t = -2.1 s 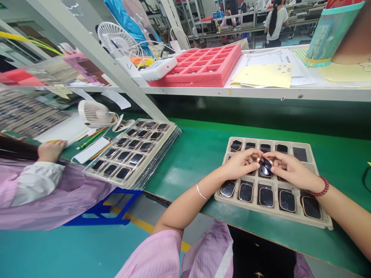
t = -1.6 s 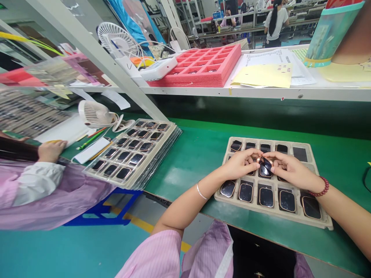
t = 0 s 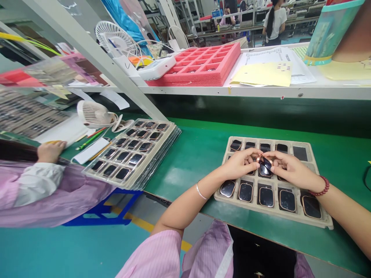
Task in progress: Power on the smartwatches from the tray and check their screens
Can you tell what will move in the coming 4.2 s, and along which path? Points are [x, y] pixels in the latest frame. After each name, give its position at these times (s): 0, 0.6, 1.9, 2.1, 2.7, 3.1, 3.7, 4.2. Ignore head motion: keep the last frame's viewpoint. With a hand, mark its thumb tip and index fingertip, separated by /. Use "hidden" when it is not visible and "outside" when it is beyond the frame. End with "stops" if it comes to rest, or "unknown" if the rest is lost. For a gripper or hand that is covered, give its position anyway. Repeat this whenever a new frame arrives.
gold-rimmed smartwatch: [260, 159] [260, 159] [260, 160] [260, 160] [260, 160] [257, 157] [252, 153] [251, 154]
gold-rimmed smartwatch: [265, 167] [265, 167] [265, 167] [265, 167] [265, 167] [269, 161] [273, 158] [275, 161]
left hand: [260, 166]/[264, 155] [261, 166]/[263, 155] [261, 166]/[263, 155] [261, 166]/[263, 155] [261, 165]/[263, 155] [259, 159]/[261, 149] [252, 163]/[258, 147] [255, 161]/[259, 149]
right hand: [271, 168]/[262, 158] [271, 168]/[262, 158] [270, 168]/[262, 158] [271, 168]/[262, 158] [271, 167]/[262, 157] [273, 163]/[263, 153] [275, 162]/[266, 150] [274, 164]/[265, 151]

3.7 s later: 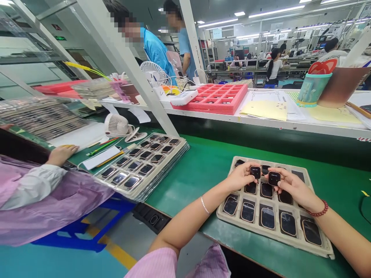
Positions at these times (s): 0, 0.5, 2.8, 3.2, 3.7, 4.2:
gold-rimmed smartwatch: [255, 172] [254, 173] [235, 184] stops
gold-rimmed smartwatch: [274, 178] [276, 182] [298, 175] stops
left hand: [255, 181]/[260, 167] [258, 180]/[261, 169] [237, 174]/[241, 174] [236, 174]/[241, 173] [237, 173]/[241, 172] [254, 194]/[253, 186]

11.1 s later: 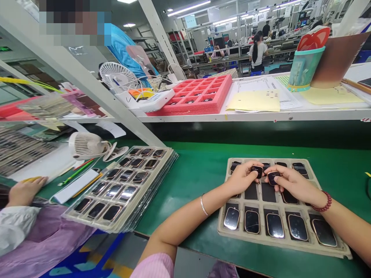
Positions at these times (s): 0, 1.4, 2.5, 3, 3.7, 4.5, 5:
gold-rimmed smartwatch: [257, 171] [256, 169] [257, 169] [256, 169] [256, 170] [262, 174] [253, 164]
left hand: [259, 173]/[264, 167] [260, 177]/[263, 163] [259, 178]/[263, 163] [255, 179]/[264, 162] [258, 177]/[263, 163] [263, 177]/[266, 164] [255, 164]/[255, 156]
right hand: [273, 179]/[264, 173] [274, 181]/[264, 169] [274, 180]/[264, 171] [277, 181]/[266, 168] [276, 179]/[266, 168] [272, 177]/[265, 165] [274, 176]/[267, 165]

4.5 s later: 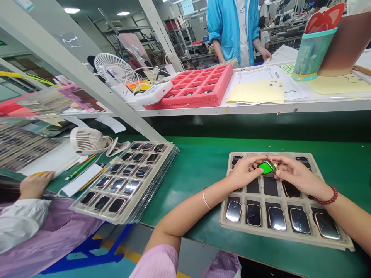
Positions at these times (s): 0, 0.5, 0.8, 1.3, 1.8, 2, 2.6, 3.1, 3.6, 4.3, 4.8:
gold-rimmed smartwatch: [265, 168] [256, 158] [260, 158] [265, 165] [259, 166] [257, 166] [262, 160] stops
left hand: [266, 171]/[268, 157] [257, 158]/[257, 150] [259, 158]/[262, 146] [266, 170]/[268, 155] [264, 164]/[268, 158] [263, 167]/[266, 154] [265, 167]/[265, 151] [266, 167]/[265, 149] [265, 166]/[266, 150] [264, 165]/[265, 154] [264, 168]/[265, 151]

